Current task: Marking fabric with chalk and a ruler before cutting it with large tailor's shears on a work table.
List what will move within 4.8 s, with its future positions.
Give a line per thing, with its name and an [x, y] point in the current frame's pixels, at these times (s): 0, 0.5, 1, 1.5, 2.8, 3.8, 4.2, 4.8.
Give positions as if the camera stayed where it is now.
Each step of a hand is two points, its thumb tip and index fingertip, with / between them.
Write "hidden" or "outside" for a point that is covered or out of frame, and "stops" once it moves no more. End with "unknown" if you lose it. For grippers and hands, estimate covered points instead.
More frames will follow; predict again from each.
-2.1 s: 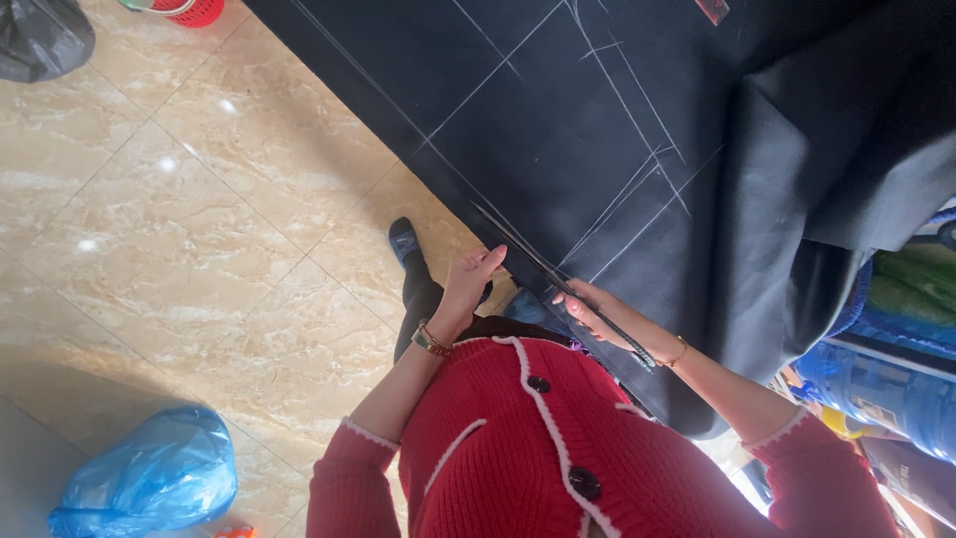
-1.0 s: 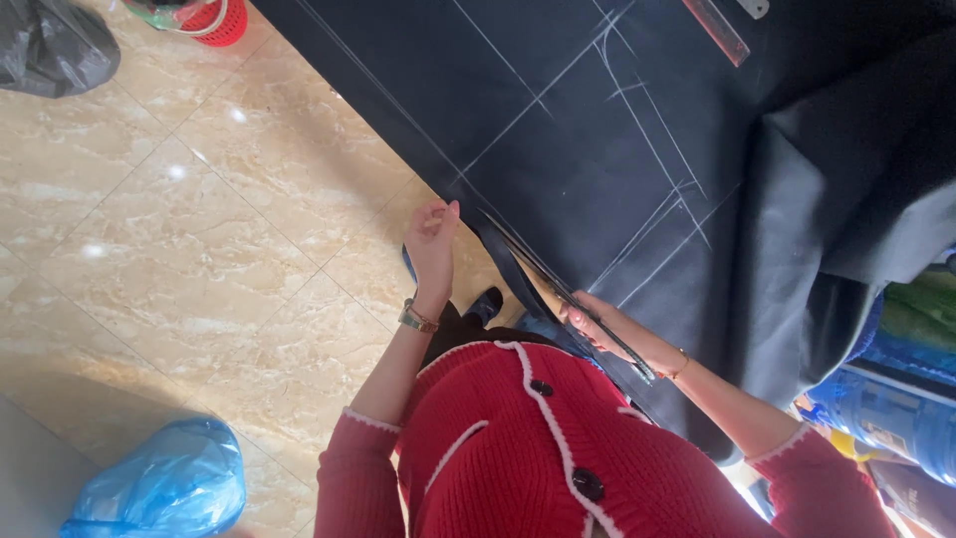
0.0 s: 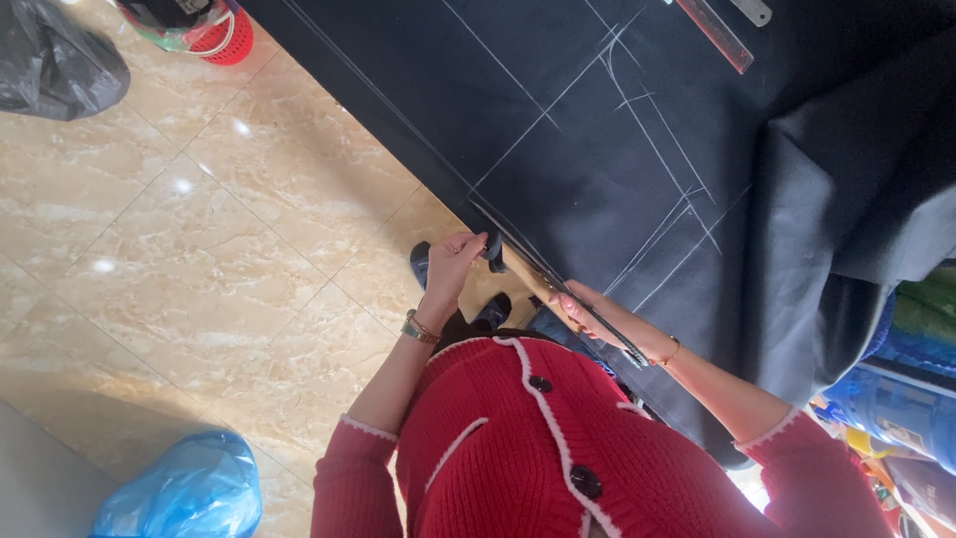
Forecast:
large tailor's shears: [557, 284] [535, 262] [527, 252] [498, 228] [470, 203] [453, 180] [425, 149] [398, 127]
long black fabric strip: [493, 250] [490, 247] [489, 246] [487, 247] [445, 207] [442, 205] [443, 206] [432, 205]
left hand: [486, 236]/[489, 242] [485, 236]/[486, 243] [487, 237]/[485, 244] [484, 239]/[482, 245] [449, 198]/[443, 206] stops
right hand: [560, 300]/[556, 309] [533, 271]/[537, 292] [534, 263]/[539, 287] [503, 236]/[510, 261] [478, 211]/[492, 243] [462, 187]/[478, 217] [430, 157]/[451, 193] [396, 129]/[423, 169]

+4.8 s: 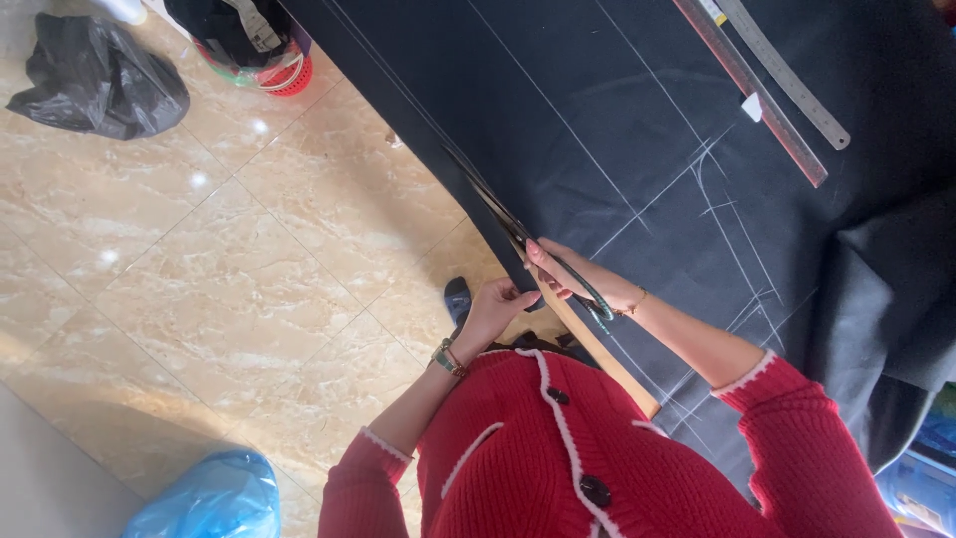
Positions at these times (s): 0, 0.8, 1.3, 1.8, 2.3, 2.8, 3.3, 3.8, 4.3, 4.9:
large tailor's shears: [518, 235] [531, 243] [524, 239] [509, 221] [505, 212] [497, 203] [490, 196] [467, 167] [450, 146] [428, 116]
long black fabric strip: [527, 293] [507, 270] [430, 199] [435, 175] [439, 183] [437, 180] [435, 178] [434, 177] [431, 179] [423, 174]
left hand: [540, 293]/[533, 294] [531, 285]/[529, 276] [406, 163]/[405, 156] [426, 139]/[418, 148] [433, 151]/[433, 166] stops
right hand: [521, 240]/[534, 271] [546, 256]/[552, 287] [545, 237]/[519, 261] [526, 222]/[507, 247] [519, 224]/[503, 229] [505, 212]/[490, 215] [499, 199]/[484, 209] [478, 174]/[468, 199] [459, 151]/[463, 189] [438, 119]/[448, 158]

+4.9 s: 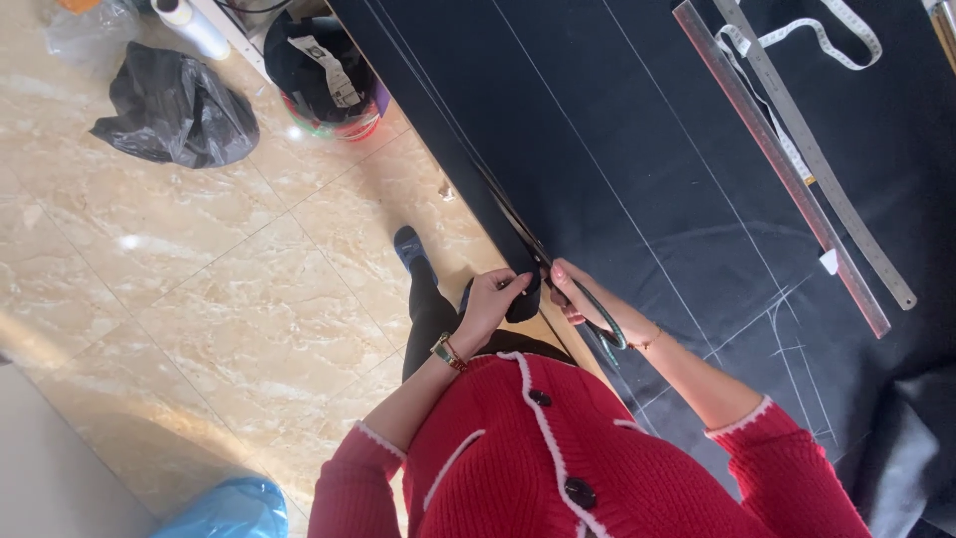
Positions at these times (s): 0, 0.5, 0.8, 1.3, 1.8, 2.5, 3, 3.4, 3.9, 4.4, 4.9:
large tailor's shears: [539, 254] [529, 240] [514, 218] [502, 203] [495, 191] [475, 162] [473, 156] [454, 128] [447, 118] [431, 96] [412, 66]
long black fabric strip: [523, 299] [521, 296] [519, 296] [517, 293] [473, 231] [398, 124] [390, 91] [390, 86] [375, 78] [379, 92] [374, 83]
left hand: [530, 274]/[528, 289] [527, 277]/[525, 289] [526, 278]/[522, 291] [525, 279]/[521, 290] [481, 218]/[477, 207] [396, 91]/[388, 111] [382, 40]/[367, 65] [381, 45]/[367, 64] [381, 47]/[369, 68] [384, 63]/[379, 76] [386, 72]/[375, 108]
right hand: [552, 263]/[551, 291] [542, 246]/[537, 274] [526, 220]/[517, 249] [514, 204]/[508, 234] [507, 190]/[498, 223] [483, 161]/[485, 203] [481, 155]/[482, 202] [463, 132]/[467, 174] [455, 125]/[461, 164] [438, 100]/[447, 145] [414, 67]/[425, 112]

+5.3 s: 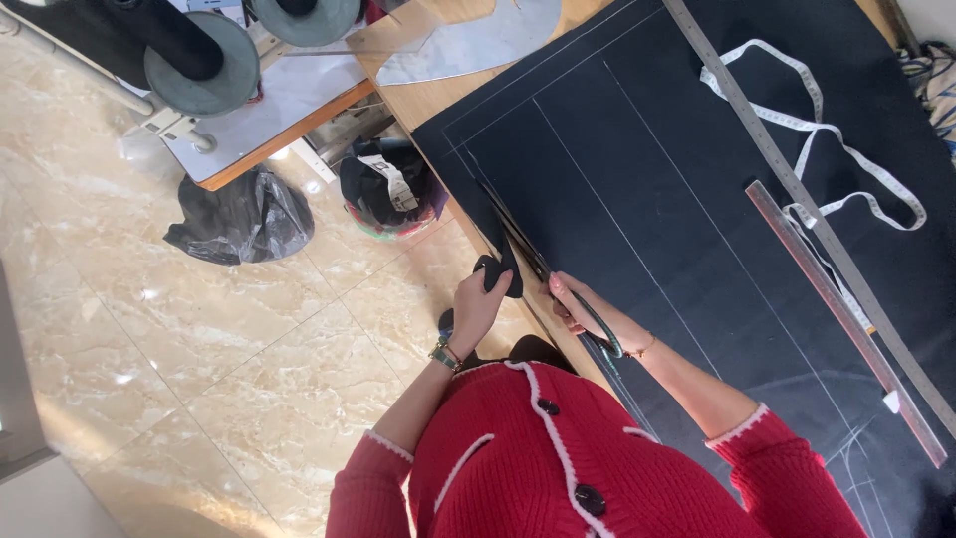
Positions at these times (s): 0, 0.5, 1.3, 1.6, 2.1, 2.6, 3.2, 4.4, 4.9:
large tailor's shears: [541, 269] [524, 246] [516, 232] [515, 232] [513, 224] [496, 204] [496, 204] [509, 203] [477, 234]
long black fabric strip: [500, 273] [500, 275] [500, 275] [499, 275] [502, 275] [502, 277] [506, 273] [351, 148] hidden
left hand: [508, 270]/[496, 298] [509, 272]/[497, 299] [509, 273]/[499, 297] [509, 270]/[497, 295] [516, 274]/[506, 290] [519, 277]/[509, 292] [524, 280]/[516, 292] [385, 189]/[364, 156] [472, 98]/[472, 83]
right hand: [551, 273]/[547, 301] [536, 249]/[534, 278] [525, 233]/[522, 264] [525, 234]/[521, 265] [520, 216]/[515, 251] [502, 201]/[502, 235] [500, 202]/[498, 235] [520, 213]/[492, 223] [477, 250]/[463, 234]

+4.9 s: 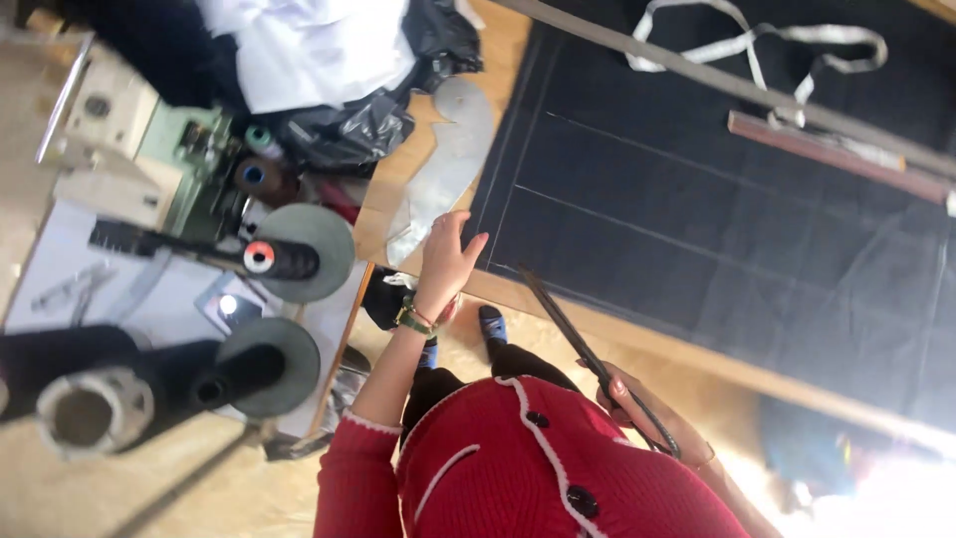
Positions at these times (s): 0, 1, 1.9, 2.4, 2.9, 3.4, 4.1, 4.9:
large tailor's shears: [595, 363] [521, 390] [452, 311] [451, 309] [451, 309] [459, 283] [472, 253] [482, 230]
left hand: [484, 233]/[470, 217] [479, 224]/[459, 214] [462, 245]/[462, 246] [465, 247]/[464, 249] [468, 248]/[464, 252] [465, 248]/[463, 250] [465, 251]/[465, 253] [462, 255]/[460, 257]
right hand: [612, 384]/[577, 365] [550, 404]/[507, 385] [447, 326]/[439, 318] [450, 323]/[433, 319] [449, 319]/[433, 318] [459, 287]/[438, 291] [473, 261]/[445, 271] [483, 233]/[462, 253]

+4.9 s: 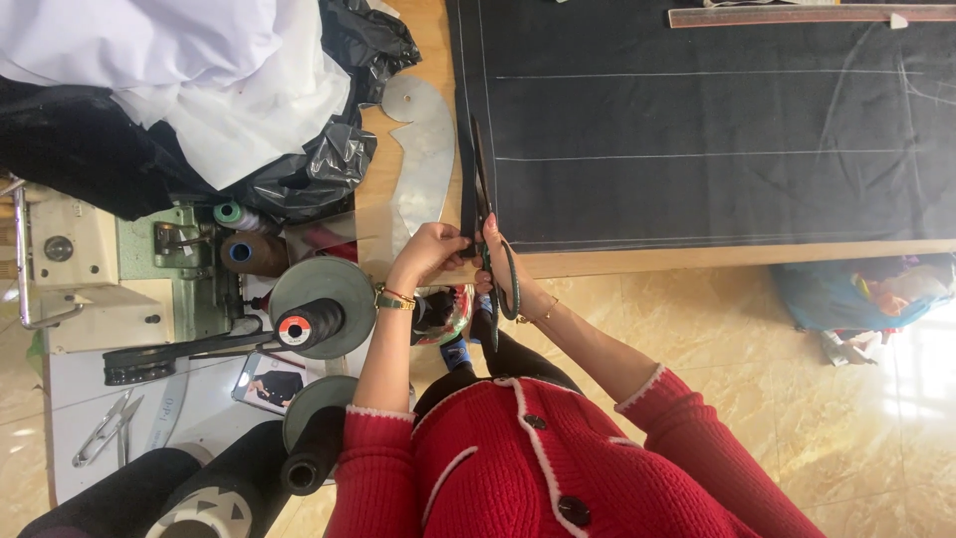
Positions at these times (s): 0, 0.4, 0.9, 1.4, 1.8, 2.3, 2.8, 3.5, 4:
large tailor's shears: [485, 211] [484, 202] [482, 185] [477, 158] [474, 144] [479, 147] [601, 279] [701, 365] [903, 434]
short black fabric strip: [469, 209] [468, 207] [466, 203] [465, 195] [463, 195] [463, 192] [385, 106] [385, 106] hidden
left hand: [470, 242]/[467, 245] [470, 246]/[468, 249] [469, 246]/[466, 249] [469, 244]/[461, 249] [468, 245]/[462, 250] [468, 240]/[464, 243] [403, 175]/[382, 171] [624, 229]/[622, 187] [807, 231]/[809, 191]
right hand: [489, 213]/[473, 240] [488, 205]/[474, 231] [484, 187]/[470, 214] [480, 161]/[464, 190] [479, 144]/[460, 177] [485, 145]/[465, 179] [612, 296]/[584, 285] [714, 381]/[680, 358] [920, 450]/[863, 421]

